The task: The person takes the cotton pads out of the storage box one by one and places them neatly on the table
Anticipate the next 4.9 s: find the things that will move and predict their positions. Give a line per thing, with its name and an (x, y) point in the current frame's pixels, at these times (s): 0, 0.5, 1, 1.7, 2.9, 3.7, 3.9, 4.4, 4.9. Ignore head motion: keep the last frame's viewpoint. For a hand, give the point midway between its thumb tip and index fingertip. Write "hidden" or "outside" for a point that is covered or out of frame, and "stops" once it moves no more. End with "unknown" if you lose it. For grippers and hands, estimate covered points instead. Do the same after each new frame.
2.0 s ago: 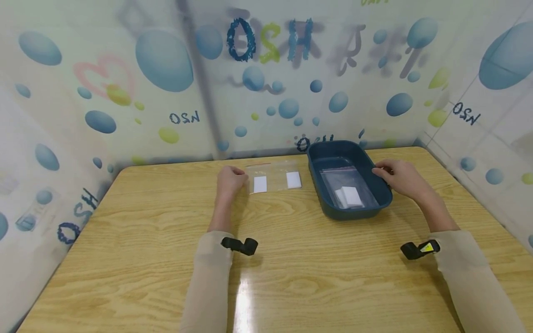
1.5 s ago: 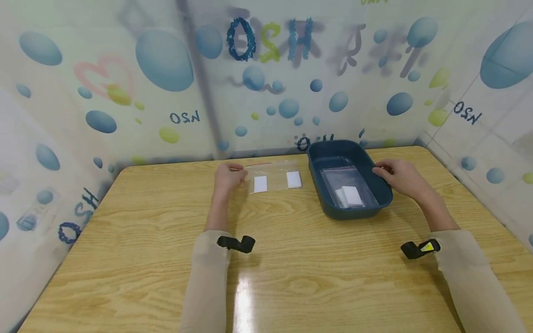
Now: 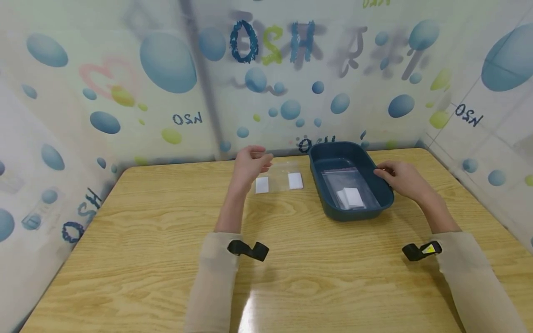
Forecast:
left hand: (264, 152) (277, 152) (289, 156) (310, 160) (335, 174) (340, 176) (342, 178) (345, 181) (341, 189)

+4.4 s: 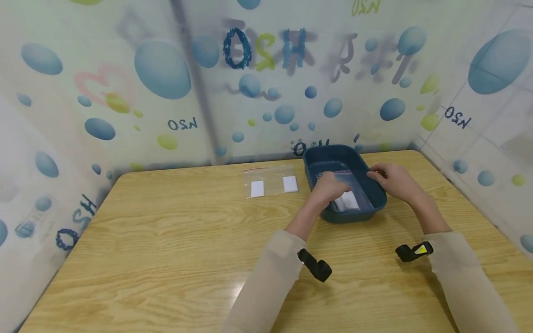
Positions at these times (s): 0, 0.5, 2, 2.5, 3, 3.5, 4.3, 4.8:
clear zip bag with white cotton pad: (351, 193) (351, 191) (353, 186) (352, 182) (346, 178) (335, 173) (313, 169) (299, 169)
left hand: (339, 183) (335, 191) (343, 176) (342, 174) (333, 171) (321, 167) (299, 164) (283, 163)

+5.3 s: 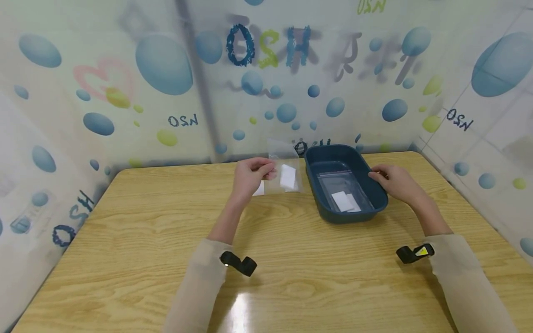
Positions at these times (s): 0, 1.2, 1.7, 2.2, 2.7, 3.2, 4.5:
clear zip bag with white cotton pad: (286, 169) (257, 171) (245, 170) (234, 174) (227, 179) (223, 182) (228, 184)
left hand: (269, 164) (240, 164) (229, 163) (218, 167) (211, 173) (205, 177) (206, 181)

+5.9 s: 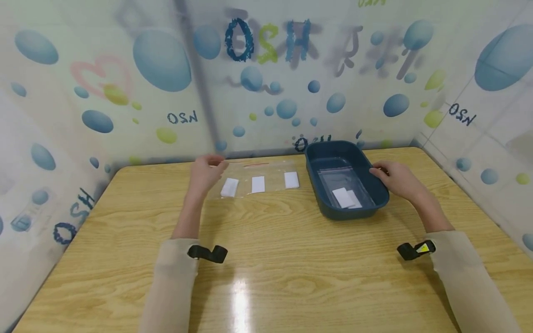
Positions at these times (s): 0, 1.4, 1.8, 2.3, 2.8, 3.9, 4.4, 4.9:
left hand: (220, 162) (257, 159) (269, 158) (287, 158) (306, 160) (328, 166) stops

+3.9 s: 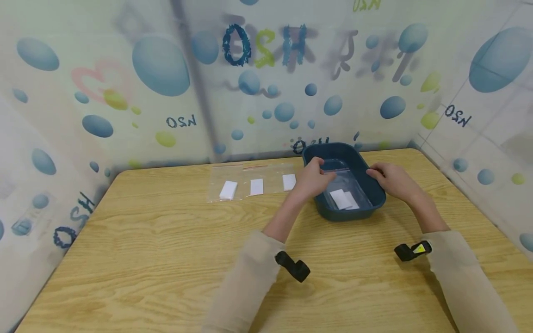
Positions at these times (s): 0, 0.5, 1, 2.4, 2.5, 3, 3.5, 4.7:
clear zip bag with white cotton pad: (338, 191) (338, 191) (338, 191) (345, 191) (346, 191) (350, 189) (350, 183) (346, 177)
left hand: (326, 167) (330, 169) (327, 170) (327, 173) (327, 173) (334, 176) (336, 171) (330, 164)

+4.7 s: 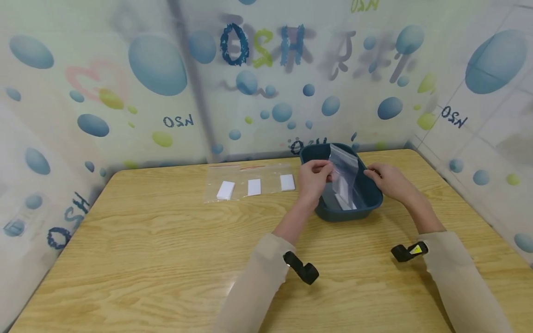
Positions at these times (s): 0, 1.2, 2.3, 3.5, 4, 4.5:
clear zip bag with white cotton pad: (343, 178) (319, 173) (298, 172) (262, 163) (247, 161) (235, 164)
left hand: (328, 165) (304, 163) (277, 160) (244, 153) (229, 151) (217, 151)

